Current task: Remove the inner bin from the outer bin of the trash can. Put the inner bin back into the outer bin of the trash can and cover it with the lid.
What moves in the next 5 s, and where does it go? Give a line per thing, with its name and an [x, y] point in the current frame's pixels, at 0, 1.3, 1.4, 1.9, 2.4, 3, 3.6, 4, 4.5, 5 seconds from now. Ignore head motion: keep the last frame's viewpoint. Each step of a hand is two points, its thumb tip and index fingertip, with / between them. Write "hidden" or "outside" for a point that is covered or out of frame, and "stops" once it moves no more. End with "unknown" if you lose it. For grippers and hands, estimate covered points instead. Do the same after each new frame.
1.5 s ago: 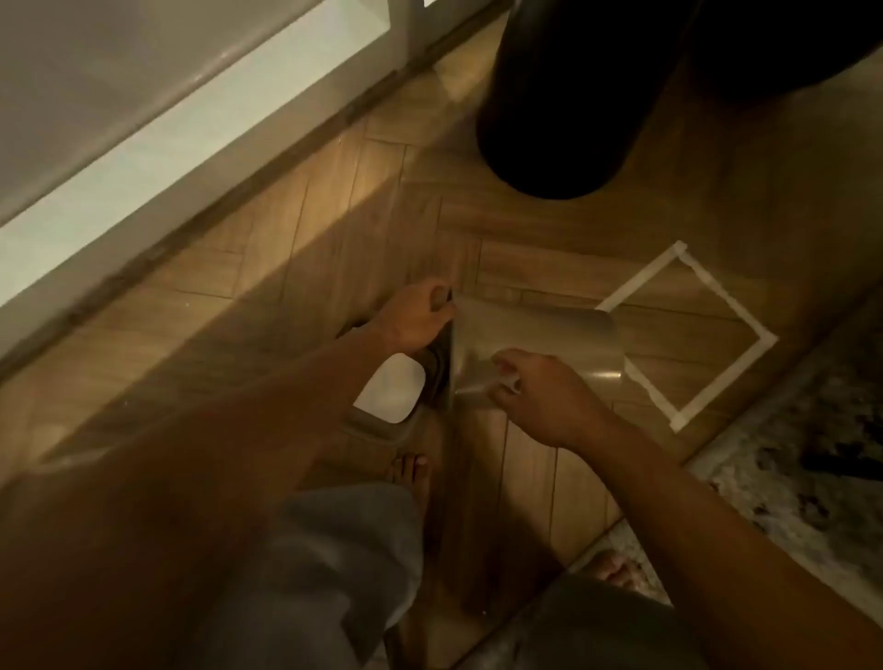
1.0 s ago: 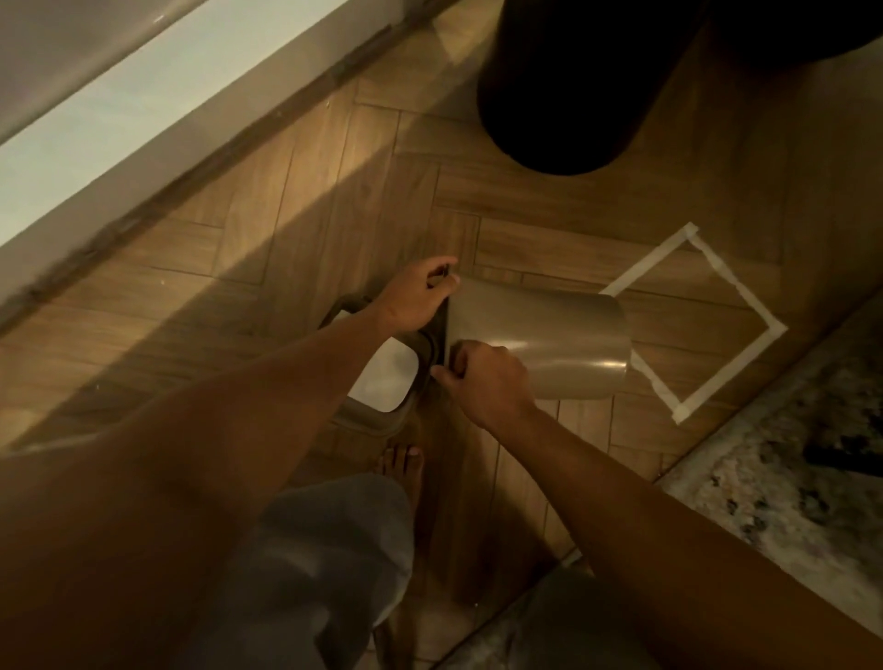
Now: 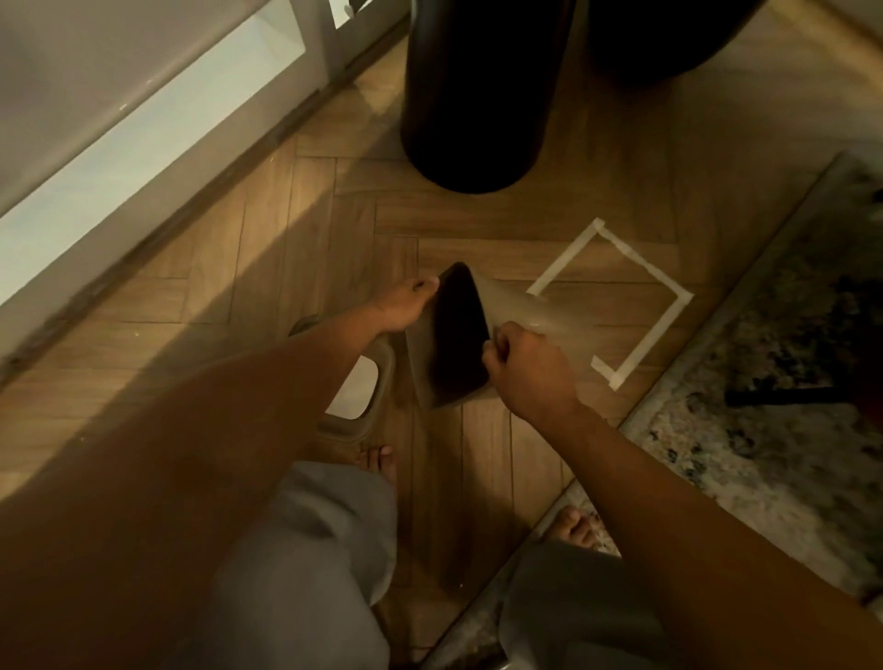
beige plastic trash can body: [494, 336] [570, 397] [567, 398] stops
beige lid with white swing flap: [350, 383] [350, 383] [350, 383] [350, 383] [350, 383] [309, 374] [306, 363] [327, 344] [466, 346] [613, 344]
left hand: [436, 277]/[431, 279] [515, 372]/[538, 314] [513, 382]/[533, 311] [498, 338]/[500, 303] [340, 318]/[331, 301] [281, 380]/[272, 363] [316, 342]/[313, 349] [327, 271]/[326, 256] [371, 241]/[383, 245] [532, 267]/[516, 279]
right hand: [488, 341]/[502, 358] [592, 475]/[640, 401] [588, 477]/[637, 398] [604, 413]/[651, 379] [454, 333]/[461, 307] [343, 375]/[347, 359] [316, 412]/[322, 382] [364, 321]/[352, 324] [542, 281]/[527, 272] [687, 290]/[668, 286]

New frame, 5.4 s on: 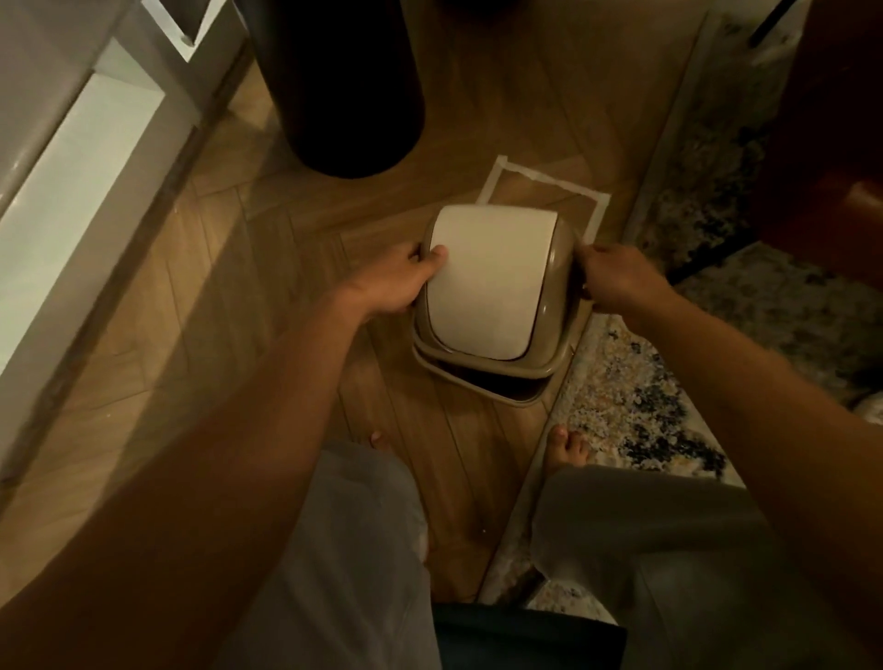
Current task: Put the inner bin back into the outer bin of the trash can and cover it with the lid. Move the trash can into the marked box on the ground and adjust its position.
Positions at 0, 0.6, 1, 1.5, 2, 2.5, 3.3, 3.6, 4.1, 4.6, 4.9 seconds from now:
beige lid with white swing flap: [497, 287] [494, 315] [494, 312] [496, 317] [495, 315] [488, 310] [503, 304] [502, 311] [504, 303] [522, 284] [527, 277]
left hand: [447, 242]/[439, 255] [456, 284]/[446, 296] [452, 286]/[450, 277] [453, 287]/[443, 267] [457, 289]/[446, 274] [455, 295]/[444, 280] [452, 305]/[438, 293] [479, 358]/[444, 295] [478, 361]/[447, 282] [503, 344]/[471, 265] [510, 334]/[476, 261]
right hand: [573, 238]/[564, 270] [586, 328]/[578, 330] [581, 330]/[577, 324] [577, 342]/[573, 315] [581, 276]/[591, 251] [517, 327]/[536, 275] [496, 380]/[579, 309] [494, 409]/[588, 318] [497, 400]/[589, 307] [522, 376]/[611, 282] [529, 365]/[598, 282]

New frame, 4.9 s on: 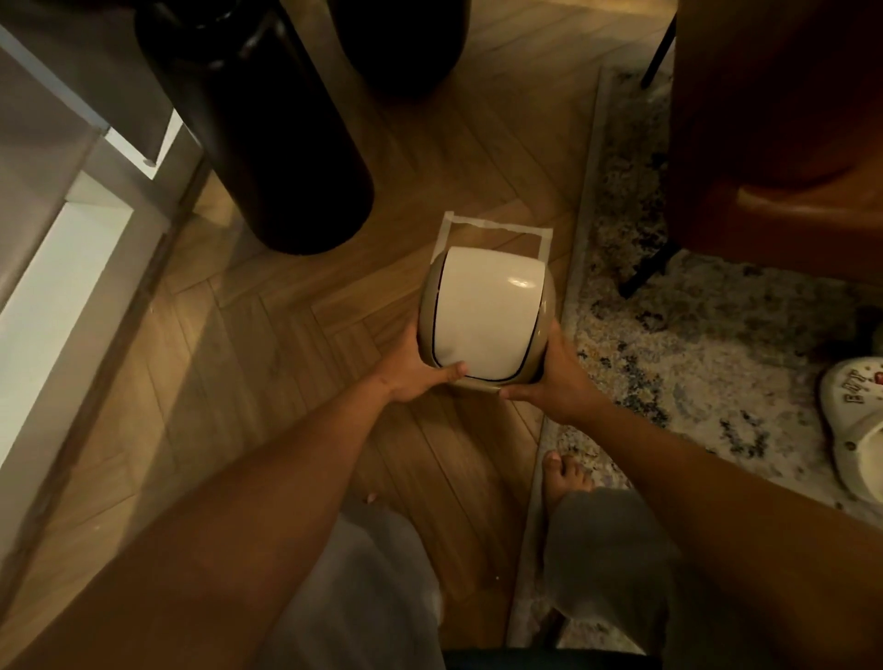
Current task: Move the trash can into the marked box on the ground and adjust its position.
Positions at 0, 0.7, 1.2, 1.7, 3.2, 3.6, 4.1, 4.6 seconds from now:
beige plastic trash can body: hidden [485, 338] [489, 279] [509, 242] [493, 258] [492, 259] [492, 256] [492, 251]
beige lid with white swing flap: [487, 315] [488, 263] [497, 200] [526, 160] [506, 177] [505, 181] [504, 178] [505, 173]
left hand: [470, 370]/[432, 309] [466, 330]/[432, 266] [469, 262]/[440, 204] [494, 219]/[458, 161] [464, 234]/[449, 179] [465, 237]/[449, 180] [460, 227]/[450, 193] [460, 224]/[449, 189]
right hand: [496, 397]/[544, 308] [506, 337]/[540, 259] [512, 269]/[541, 204] [544, 228]/[570, 164] [519, 246]/[558, 181] [520, 249]/[554, 184] [535, 247]/[549, 195] [534, 236]/[542, 194]

